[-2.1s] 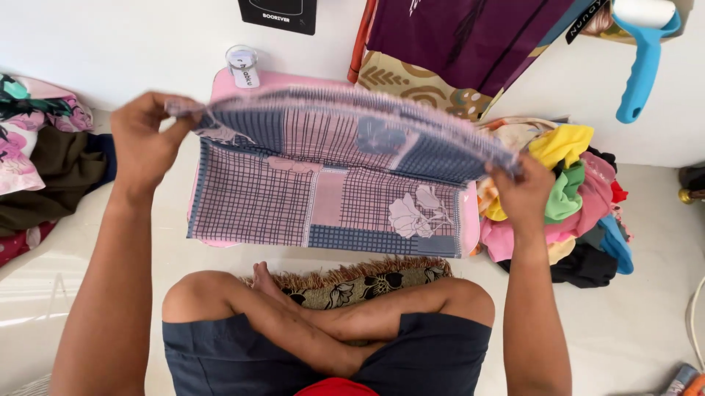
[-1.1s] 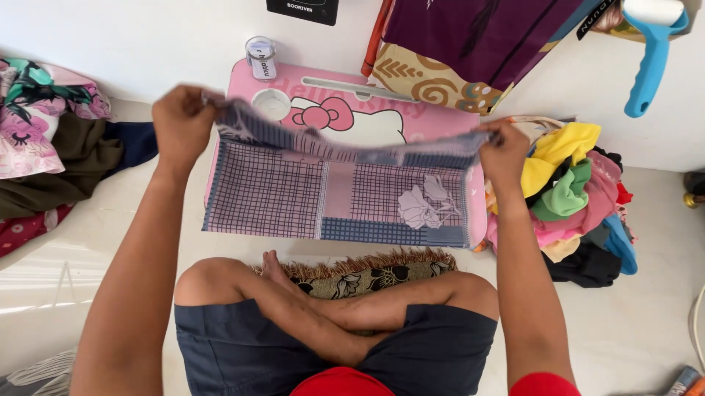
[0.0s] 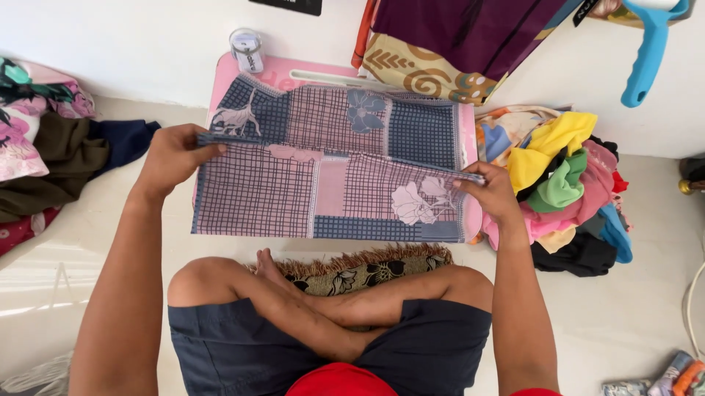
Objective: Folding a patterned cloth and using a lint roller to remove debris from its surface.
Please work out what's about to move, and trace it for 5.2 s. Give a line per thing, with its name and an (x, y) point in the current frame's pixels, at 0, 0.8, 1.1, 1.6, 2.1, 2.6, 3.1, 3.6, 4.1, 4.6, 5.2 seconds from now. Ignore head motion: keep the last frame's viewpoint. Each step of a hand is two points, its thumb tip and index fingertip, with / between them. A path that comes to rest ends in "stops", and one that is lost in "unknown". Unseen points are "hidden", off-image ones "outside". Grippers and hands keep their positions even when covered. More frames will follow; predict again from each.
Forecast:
left hand: (223, 151)/(217, 143) (219, 171)/(207, 159) (213, 179)/(200, 160) (207, 185)/(196, 171) (236, 210)/(216, 180) (234, 242)/(252, 213) (290, 195)/(279, 151) (261, 118)/(241, 96) (245, 84)/(234, 77) (219, 48)/(215, 39) (195, 116)/(188, 106)
right hand: (456, 185)/(461, 176) (457, 193)/(471, 175) (463, 201)/(478, 179) (457, 205)/(470, 184) (423, 237)/(453, 196) (440, 250)/(435, 216) (401, 196)/(406, 165) (418, 149)/(417, 131) (437, 114)/(438, 104) (463, 102)/(468, 95) (476, 162)/(478, 152)

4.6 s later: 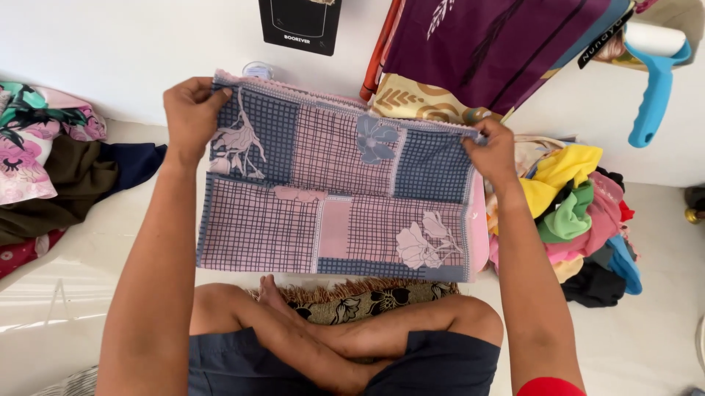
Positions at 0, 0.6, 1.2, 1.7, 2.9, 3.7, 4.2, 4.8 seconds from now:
pink and blue patterned cloth: (336, 187) (337, 213) (337, 234) (337, 206) (336, 212) (337, 208) (336, 214) (339, 208)
left hand: (230, 94)/(226, 85) (204, 162)/(198, 152) (217, 240)/(220, 234) (215, 193)/(220, 187) (227, 244)/(215, 228) (202, 240)/(202, 226) (288, 199)/(275, 174) (273, 213)/(239, 178)
right hand: (467, 141)/(471, 135) (480, 202)/(483, 193) (453, 265)/(448, 257) (466, 214)/(457, 204) (456, 251)/(448, 245) (465, 249)/(453, 243) (406, 203)/(410, 183) (419, 202)/(437, 179)

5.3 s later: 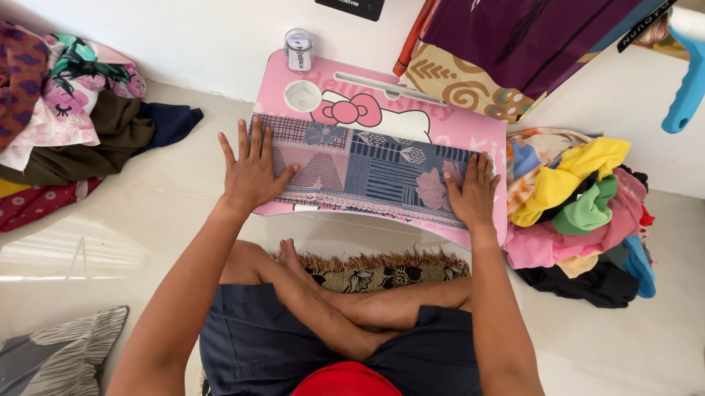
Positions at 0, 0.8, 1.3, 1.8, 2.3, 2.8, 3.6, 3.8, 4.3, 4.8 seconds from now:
blue lint roller: (690, 66) (690, 66) (690, 66) (690, 66) (690, 66) (690, 66) (690, 66) (690, 66) (690, 66) outside
left hand: (295, 166)/(267, 130) (301, 176)/(278, 142) (297, 174)/(270, 140) (298, 174)/(269, 138) (305, 179)/(283, 136) (331, 188)/(317, 148) (306, 179)/(283, 149) (308, 180)/(284, 149) (300, 181)/(277, 148) (298, 182)/(273, 151)
right hand: (444, 173)/(472, 156) (442, 182)/(464, 161) (444, 181)/(469, 163) (444, 181)/(468, 162) (427, 178)/(456, 153) (402, 177)/(424, 152) (455, 190)/(480, 171) (487, 201)/(520, 192) (604, 163)/(635, 147) outside

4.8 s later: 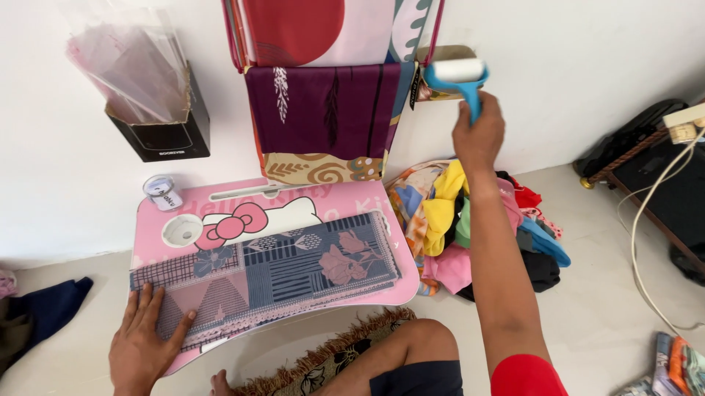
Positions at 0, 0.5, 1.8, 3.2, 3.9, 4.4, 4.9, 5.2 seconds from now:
pink and blue patterned cloth: (264, 277) (262, 277) (242, 284) (248, 283) (254, 285) (252, 281) (235, 292) (244, 290)
blue lint roller: (463, 84) (388, 202) (200, 268) (244, 277) (331, 254) (161, 280) (189, 320) (194, 276)
left hand: (193, 316)/(158, 295) (186, 316)/(154, 293) (128, 337)/(110, 322) (133, 349)/(117, 322) (142, 344)/(121, 326) (148, 345)/(134, 329) (115, 360)/(97, 329) (144, 351)/(147, 335)
right hand: (465, 105)/(475, 96) (407, 211)/(399, 197) (212, 275)/(199, 262) (258, 287)/(248, 275) (342, 271)/(336, 254) (164, 301)/(160, 286) (189, 348)/(186, 324) (205, 276)/(192, 265)

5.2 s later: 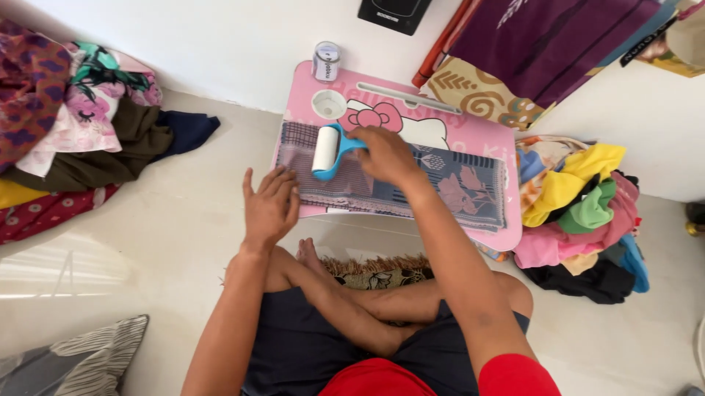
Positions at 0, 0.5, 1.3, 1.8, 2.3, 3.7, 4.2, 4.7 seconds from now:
blue lint roller: (335, 150) (500, 182) (346, 165) (499, 235) (490, 188) (472, 186) (427, 177) (306, 136)
left hand: (295, 189)/(299, 178) (285, 182)/(289, 179) (274, 189)/(284, 178) (282, 180)/(296, 169) (426, 215)/(419, 194) (294, 176)/(286, 161) (284, 187)/(285, 169) (282, 179)/(277, 171)
right hand: (362, 151)/(354, 136) (522, 190)/(514, 177) (372, 172)/(364, 159) (519, 254)/(515, 238) (496, 210)/(498, 197) (494, 200)/(491, 184) (448, 188)/(445, 173) (330, 147)/(324, 131)

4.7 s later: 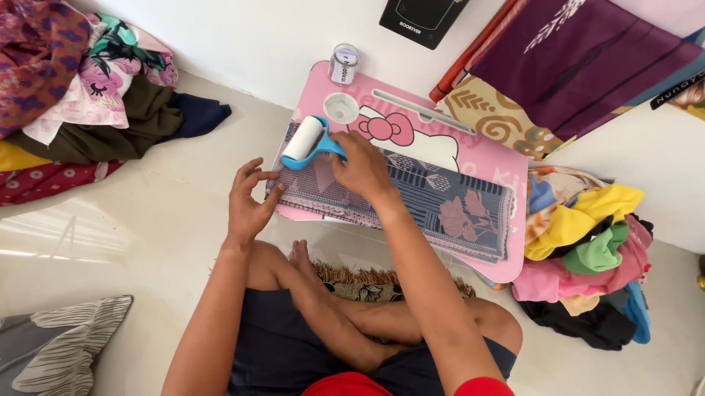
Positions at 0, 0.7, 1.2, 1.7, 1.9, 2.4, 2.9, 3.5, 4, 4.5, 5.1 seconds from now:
blue lint roller: (313, 143) (393, 196) (505, 268) (498, 200) (498, 201) (474, 218) (465, 214) (431, 177) (420, 235) (390, 166) (359, 164)
left hand: (283, 185)/(279, 176) (274, 184)/(277, 175) (331, 202)/(323, 177) (387, 258)/(406, 222) (388, 258)/(406, 221) (528, 388)/(553, 333) unknown
right hand: (336, 158)/(332, 140) (414, 205)/(407, 193) (515, 290)/(523, 276) (494, 222)/(503, 211) (492, 224)/(501, 213) (477, 237)/(483, 226) (465, 233)/(472, 222) (426, 200)/(435, 187) (416, 255)/(425, 239) (386, 188)/(397, 176) (356, 185)/(365, 175)

